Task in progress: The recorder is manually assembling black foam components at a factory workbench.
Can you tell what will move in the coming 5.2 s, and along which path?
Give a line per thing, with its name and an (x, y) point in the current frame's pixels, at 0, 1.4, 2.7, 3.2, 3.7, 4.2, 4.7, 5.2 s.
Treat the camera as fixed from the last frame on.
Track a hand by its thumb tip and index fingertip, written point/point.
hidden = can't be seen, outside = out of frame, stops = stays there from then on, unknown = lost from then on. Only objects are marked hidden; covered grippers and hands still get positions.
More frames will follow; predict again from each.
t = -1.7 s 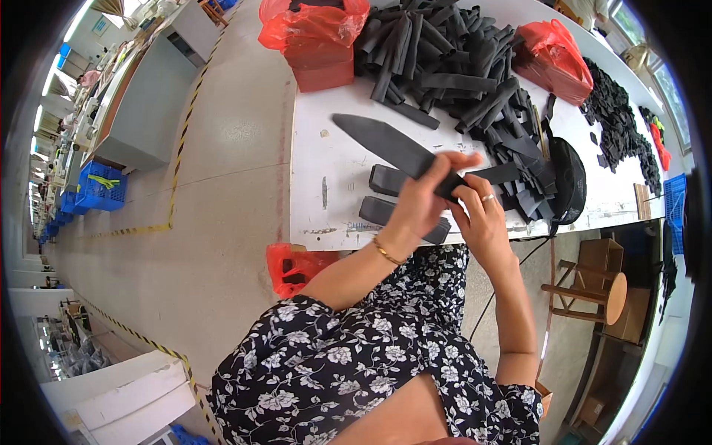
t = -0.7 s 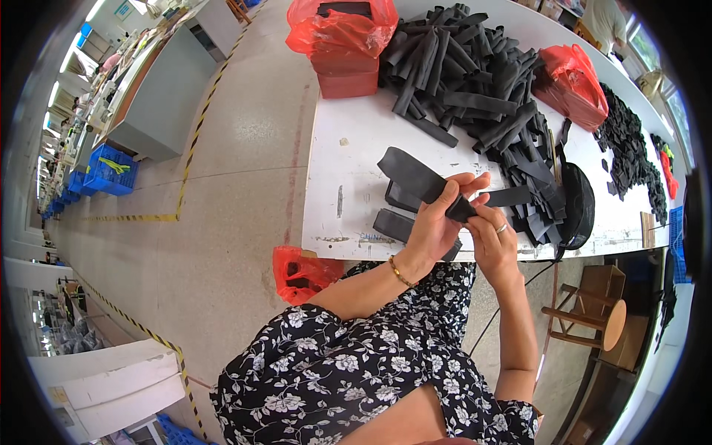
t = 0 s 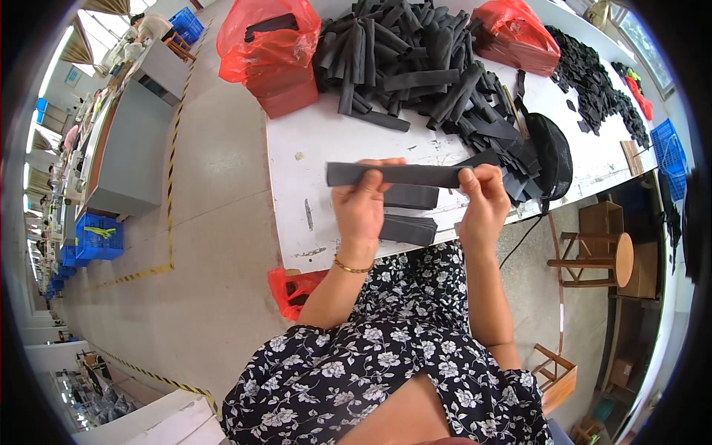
dark gray fabric sleeve: (398, 175) (394, 192) stops
dark gray fabric sleeve: (382, 119) (382, 119) (382, 119) (382, 119) (376, 126) (400, 135) (384, 143) (395, 149)
flat black insert strip: (479, 160) (479, 160) (479, 160) (479, 160) (462, 175) (409, 161) (456, 172) (440, 176)
left hand: (369, 171)/(375, 162) (349, 176)/(359, 165) (399, 200)/(397, 174) (400, 198)/(395, 168) (370, 120)/(367, 137) (395, 150)/(406, 147) (386, 143)/(393, 136) (401, 153)/(406, 152)
right hand: (463, 169)/(468, 176) (444, 201)/(447, 194) (419, 228)/(408, 197) (446, 196)/(440, 172) (471, 188)/(469, 179) (424, 175)/(420, 159) (455, 187)/(458, 164) (455, 188)/(442, 170)

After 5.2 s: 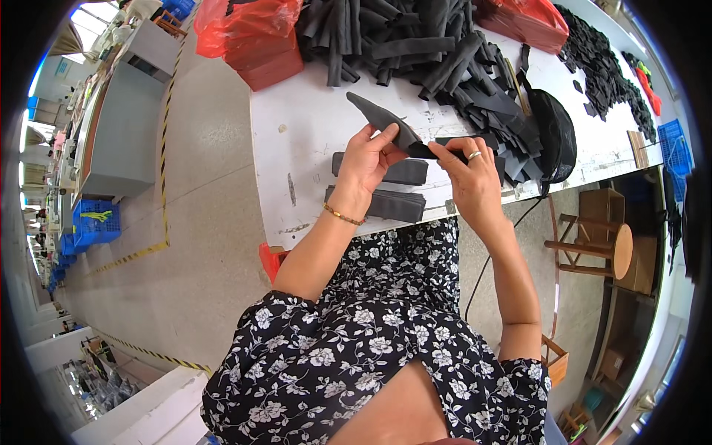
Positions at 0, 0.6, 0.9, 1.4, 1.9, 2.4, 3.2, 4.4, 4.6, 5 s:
dark gray fabric sleeve: (385, 120) (365, 112) (374, 124) (365, 130) (372, 139) (383, 153) (389, 143) (391, 157) (391, 167) (378, 152)
flat black insert strip: (432, 151) (433, 152) (434, 179) (426, 166) hidden hidden hidden hidden hidden hidden
left hand: (391, 125)/(397, 123) (415, 136)/(398, 106) (416, 133)/(433, 131) (404, 132)/(421, 126) (398, 129)/(418, 120) (350, 141)/(352, 133) (338, 136)/(339, 131) (346, 138)/(349, 135) (346, 144)/(350, 140) (338, 136)/(337, 138)
right hand: (449, 166)/(434, 146) (428, 166)/(434, 130) (423, 185)/(430, 161) (427, 181)/(430, 165) (430, 173)/(432, 168) (449, 186)/(444, 176) (458, 141)/(458, 136) (435, 166)/(439, 163) (436, 162)/(440, 161) (424, 145)/(429, 148)

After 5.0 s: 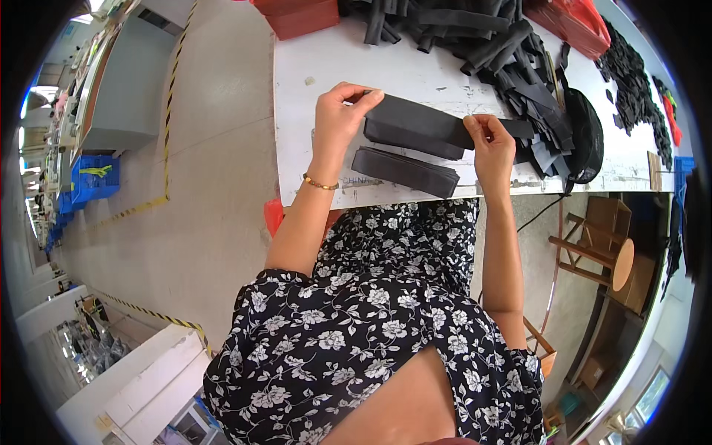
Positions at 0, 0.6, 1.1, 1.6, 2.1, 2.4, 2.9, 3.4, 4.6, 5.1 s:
dark gray fabric sleeve: (418, 119) (422, 142) stops
dark gray fabric sleeve: (375, 24) (375, 24) (380, 34) (404, 69) (421, 78) (423, 86) (386, 75) (386, 88) (430, 103) (435, 121)
flat black insert strip: (513, 129) (495, 121) (518, 98) (501, 139) (483, 135) (490, 129) (477, 155) (473, 143) hidden hidden
left hand: (377, 96)/(374, 97) (367, 25)/(354, 23) (381, 41)/(388, 45) (410, 73)/(415, 71) (425, 79)/(431, 84) (430, 86)/(436, 86) (455, 99)/(463, 83) (441, 94)/(462, 92) (389, 80)/(406, 78) (389, 96)/(397, 85)
right hand: (465, 120)/(468, 124) (507, 138)/(508, 121) (526, 123)/(524, 105) (480, 149)/(493, 128) (476, 143)/(477, 126) (485, 139)/(486, 121) (460, 160)/(478, 128) (464, 156)/(472, 143) (490, 159)/(493, 154) (499, 173)/(499, 166)

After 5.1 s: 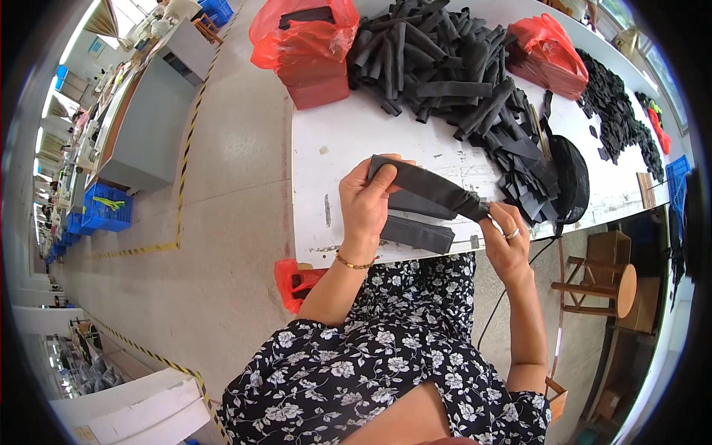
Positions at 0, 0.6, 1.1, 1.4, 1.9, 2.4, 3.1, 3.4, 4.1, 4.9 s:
dark gray fabric sleeve: (428, 186) (429, 187) (433, 183) (439, 187) (417, 181) (423, 201) stops
dark gray fabric sleeve: (385, 101) (385, 101) (385, 101) (385, 101) (385, 101) (385, 101) (379, 105) (370, 130) (401, 161) (424, 164)
left hand: (391, 166)/(398, 157) (388, 167)/(395, 159) (383, 168)/(388, 163) (392, 169)/(396, 164) (374, 156)/(379, 158) (380, 170)/(370, 168) (368, 103)/(373, 106) (363, 130)/(375, 131) (404, 156)/(406, 158) (425, 160)/(436, 156)
right hand: (487, 225)/(485, 218) (486, 224)/(484, 217) (494, 183)/(490, 191) (488, 183)/(482, 185) (462, 189)/(461, 189) (464, 196)/(473, 192) (513, 211)/(526, 199) (533, 179)/(538, 170) (495, 180)/(499, 176) (472, 199)/(482, 194)

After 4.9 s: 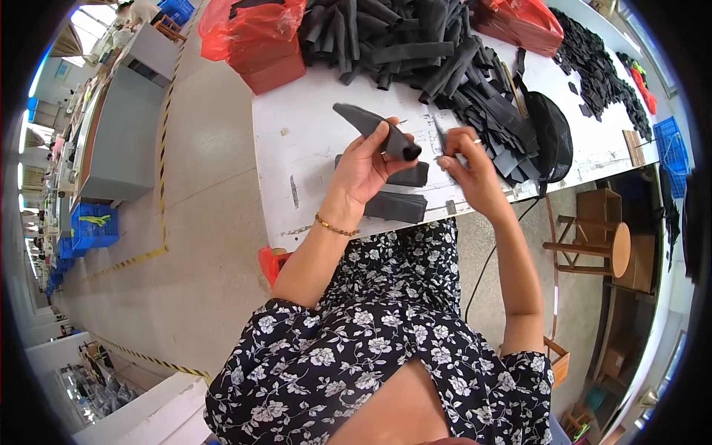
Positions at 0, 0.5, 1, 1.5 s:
dark gray fabric sleeve: (378, 131) (364, 129) (369, 130) (330, 121)
flat black insert strip: (442, 136) (441, 160) (436, 147) (425, 162)
left hand: (381, 127)/(394, 122) (376, 126)/(381, 120) (391, 134)/(389, 117) (394, 128)/(409, 116)
right hand: (437, 163)/(449, 156) (447, 173)/(446, 150) (451, 161)/(442, 143) (426, 183)/(434, 151)

